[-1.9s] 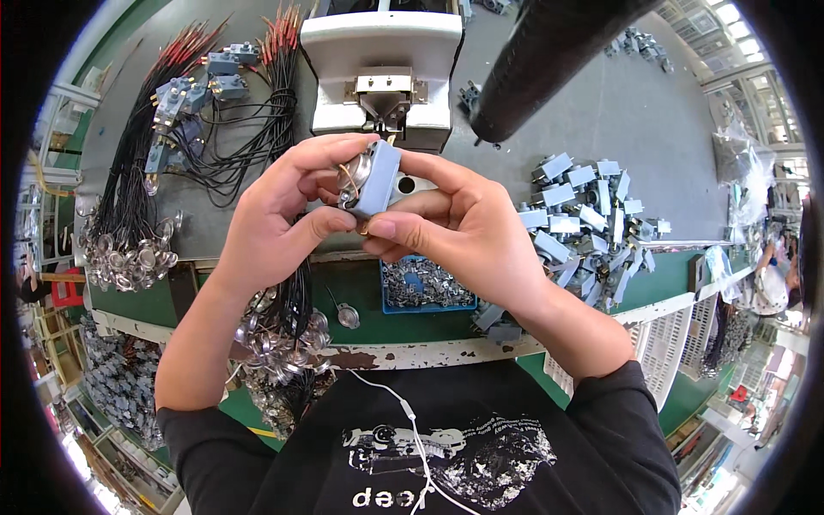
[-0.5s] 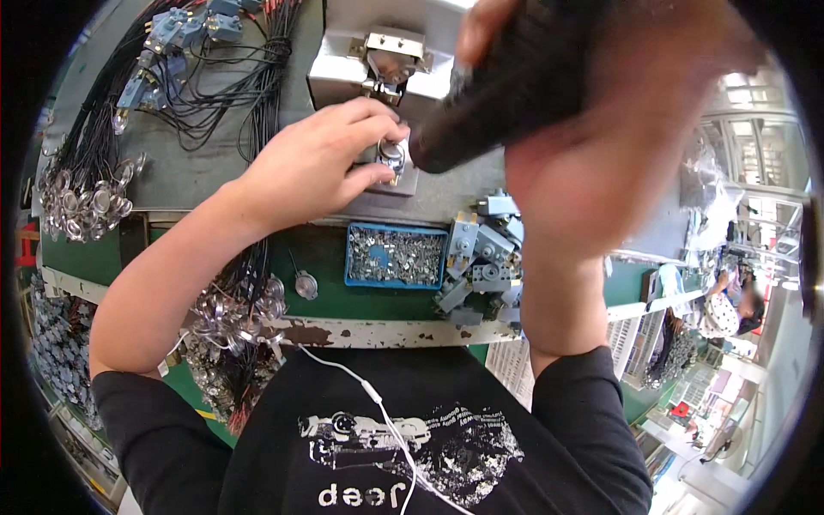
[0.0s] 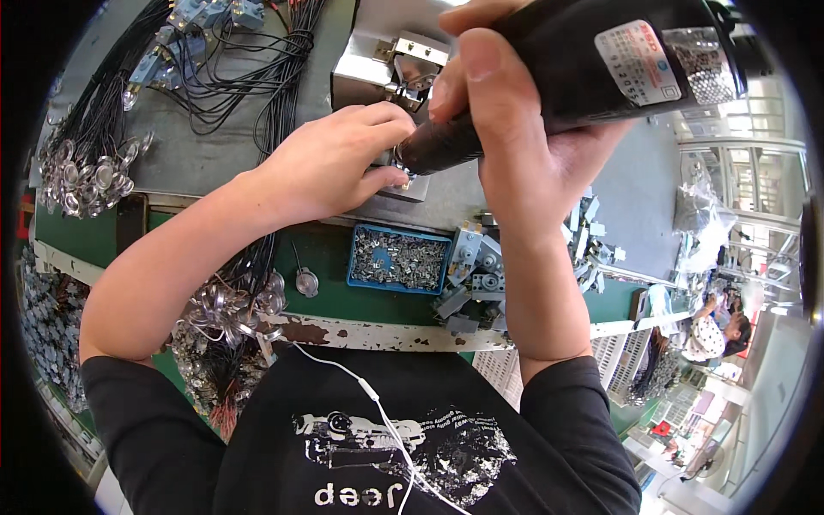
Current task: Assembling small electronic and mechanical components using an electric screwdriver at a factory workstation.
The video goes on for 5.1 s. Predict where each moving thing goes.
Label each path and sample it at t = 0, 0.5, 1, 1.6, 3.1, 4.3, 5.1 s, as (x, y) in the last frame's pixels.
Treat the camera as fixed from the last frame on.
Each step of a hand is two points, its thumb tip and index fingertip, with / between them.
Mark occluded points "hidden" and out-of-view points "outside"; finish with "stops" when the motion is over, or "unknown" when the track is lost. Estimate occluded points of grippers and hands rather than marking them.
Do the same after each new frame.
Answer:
black electric screwdriver: (579, 75) (583, 76) (581, 109) (602, 87) (603, 65) stops
left hand: (395, 177)/(403, 137) (398, 176)/(407, 136) (400, 174)/(412, 135) (391, 193)/(405, 156) (277, 237)/(275, 218) (246, 205)/(292, 184) (238, 202)/(244, 206)
right hand: (439, 59)/(462, 21) (464, 89)/(461, 32) (617, 151)/outside (665, 57)/(565, 21) (404, 173)/(418, 112) (315, 171)/(324, 173) (325, 169)/(324, 156)

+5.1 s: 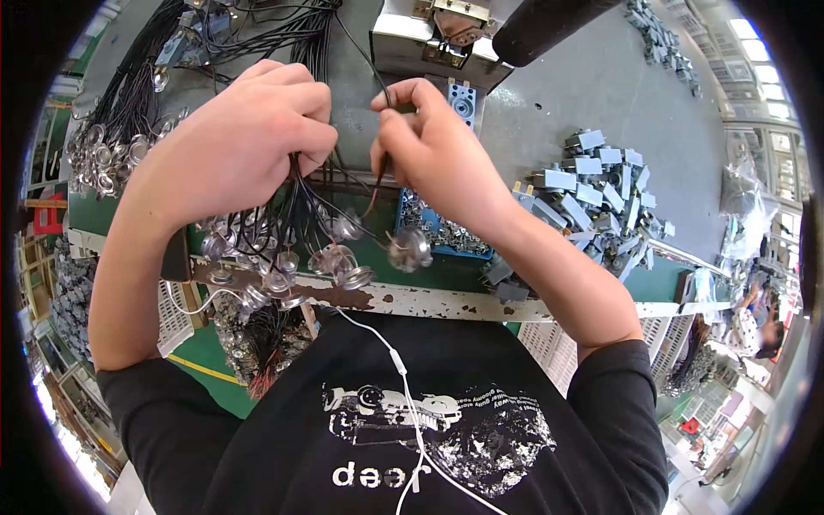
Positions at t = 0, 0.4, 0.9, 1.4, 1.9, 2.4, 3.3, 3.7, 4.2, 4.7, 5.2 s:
black electric screwdriver: (556, 18) (556, 18) (556, 18) (556, 18) (556, 18) (556, 18) (556, 18) (556, 18) (556, 18) (574, 6) outside
metal disc with black lead: hidden hidden (323, 194) (414, 154) (502, 124) (485, 167) (472, 167) (441, 177) (442, 154) (443, 117) (440, 117)
bundle of black leads with metal discs: (294, 200) (302, 207) (310, 218) (321, 191) stops
left hand: (279, 162)/(286, 166) (286, 189)/(297, 199) (299, 207)/(316, 198) (389, 163)/(418, 134) (419, 135)/(439, 114) (420, 152)/(441, 139) (418, 162)/(433, 158) (415, 199)/(432, 176) (411, 174)/(436, 144) (426, 126)/(429, 110) (434, 133)/(429, 109)
right hand: (370, 127)/(368, 116) (369, 124)/(369, 120) (392, 80)/(366, 98) (475, 180)/(443, 138) (499, 132)/(495, 93) (501, 152)/(468, 140) (479, 168)/(441, 145) (476, 169)/(482, 110) (472, 131)/(463, 89) unknown

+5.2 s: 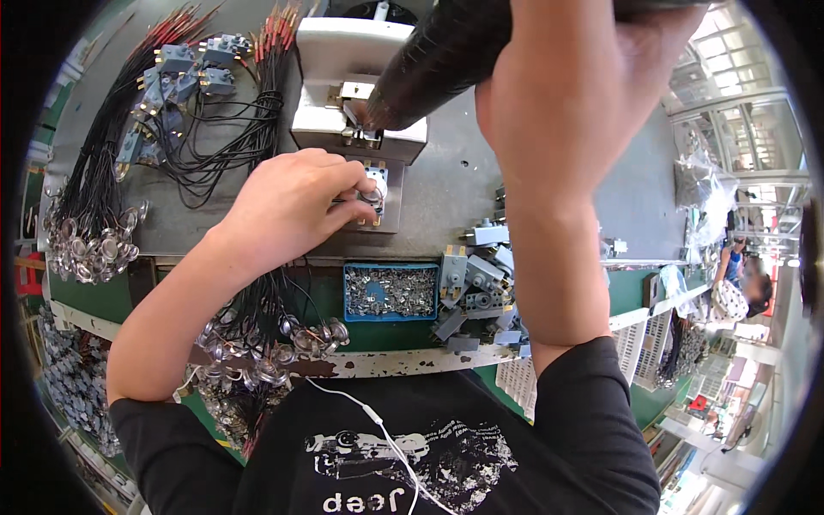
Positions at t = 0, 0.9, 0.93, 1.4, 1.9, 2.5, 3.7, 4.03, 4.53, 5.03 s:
black electric screwdriver: (470, 32) (500, 36) (500, 36) (454, 39) (473, 49) (476, 108) (523, 92) (541, 104) (531, 82) (521, 99)
blue thermostat housing: (375, 188) (375, 188) (375, 188) (375, 188) (375, 188) (375, 188) (379, 183) (375, 198) (373, 193) (367, 204)
left hand: (365, 213)/(357, 191) (367, 215)/(362, 191) (367, 215)/(361, 191) (366, 213)/(358, 190) (370, 211)/(360, 189) (382, 289)/(390, 282) (363, 214)/(362, 205) (371, 210)/(366, 187) (371, 210)/(372, 173) (368, 218)/(371, 179)
right hand: outside (375, 2)/outside (373, 8)/outside outside (333, 46)/(366, 16) (482, 28)/outside (407, 29)/outside (389, 78)/(467, 7) (378, 76)/(413, 27) (351, 111)/(354, 81)

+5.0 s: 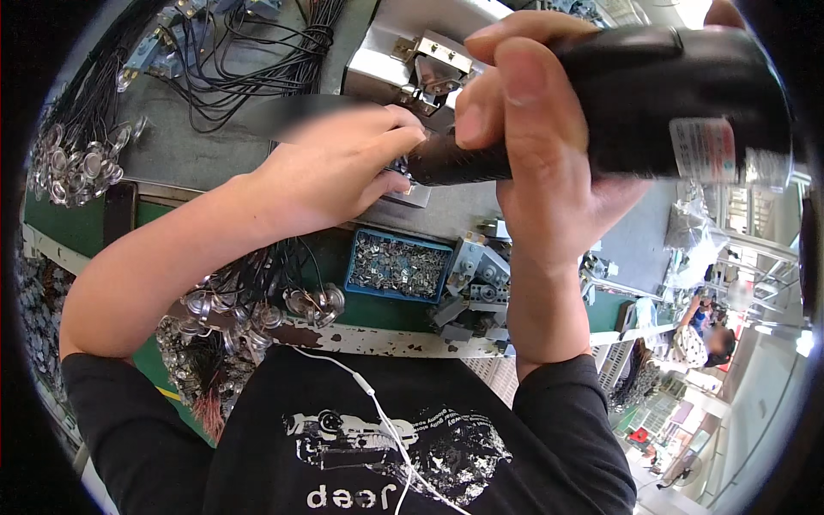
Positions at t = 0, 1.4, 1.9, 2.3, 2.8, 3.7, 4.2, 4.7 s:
black electric screwdriver: (605, 113) (624, 69) stops
metal disc with black lead: hidden hidden (405, 252) (455, 282) (496, 168) (482, 177) (464, 203) (405, 220)
left hand: (396, 183)/(409, 143) (292, 227)/(288, 220) (356, 196)/(360, 191) (354, 190)/(390, 182) (387, 197)/(406, 183) (381, 178)/(416, 166) (377, 182)/(425, 189) (364, 251)/(380, 249)
right hand: (464, 63)/(476, 35) (408, 168)/(408, 134) (415, 186)/(410, 143) (422, 270)/(404, 216) (497, 176)/(489, 127) (454, 199)/(471, 157) (450, 227)/(455, 173) (407, 248)/(394, 213)

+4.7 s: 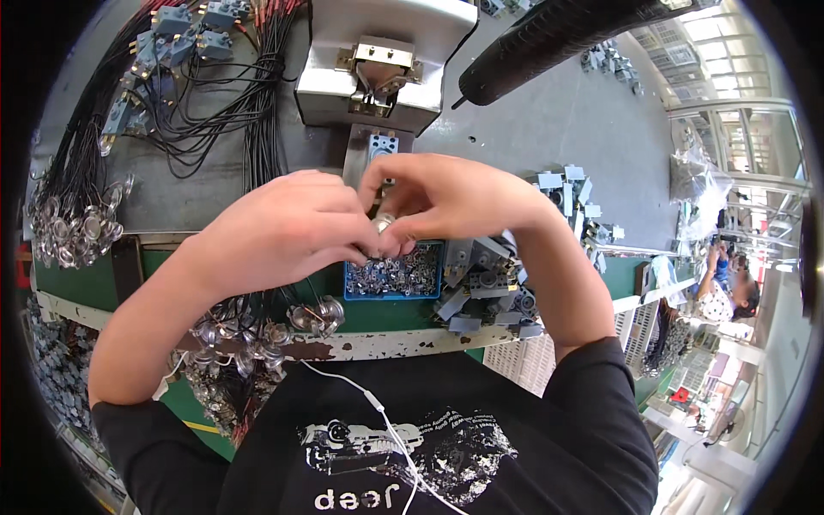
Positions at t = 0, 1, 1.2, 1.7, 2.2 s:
black electric screwdriver: (554, 36) (542, 26) outside (398, 10) (508, 12)
metal disc with black lead: (384, 227) (377, 167) stops
left hand: (350, 264)/(363, 259) (361, 177)/(367, 164) stops
right hand: (390, 253)/(373, 221) outside outside unknown

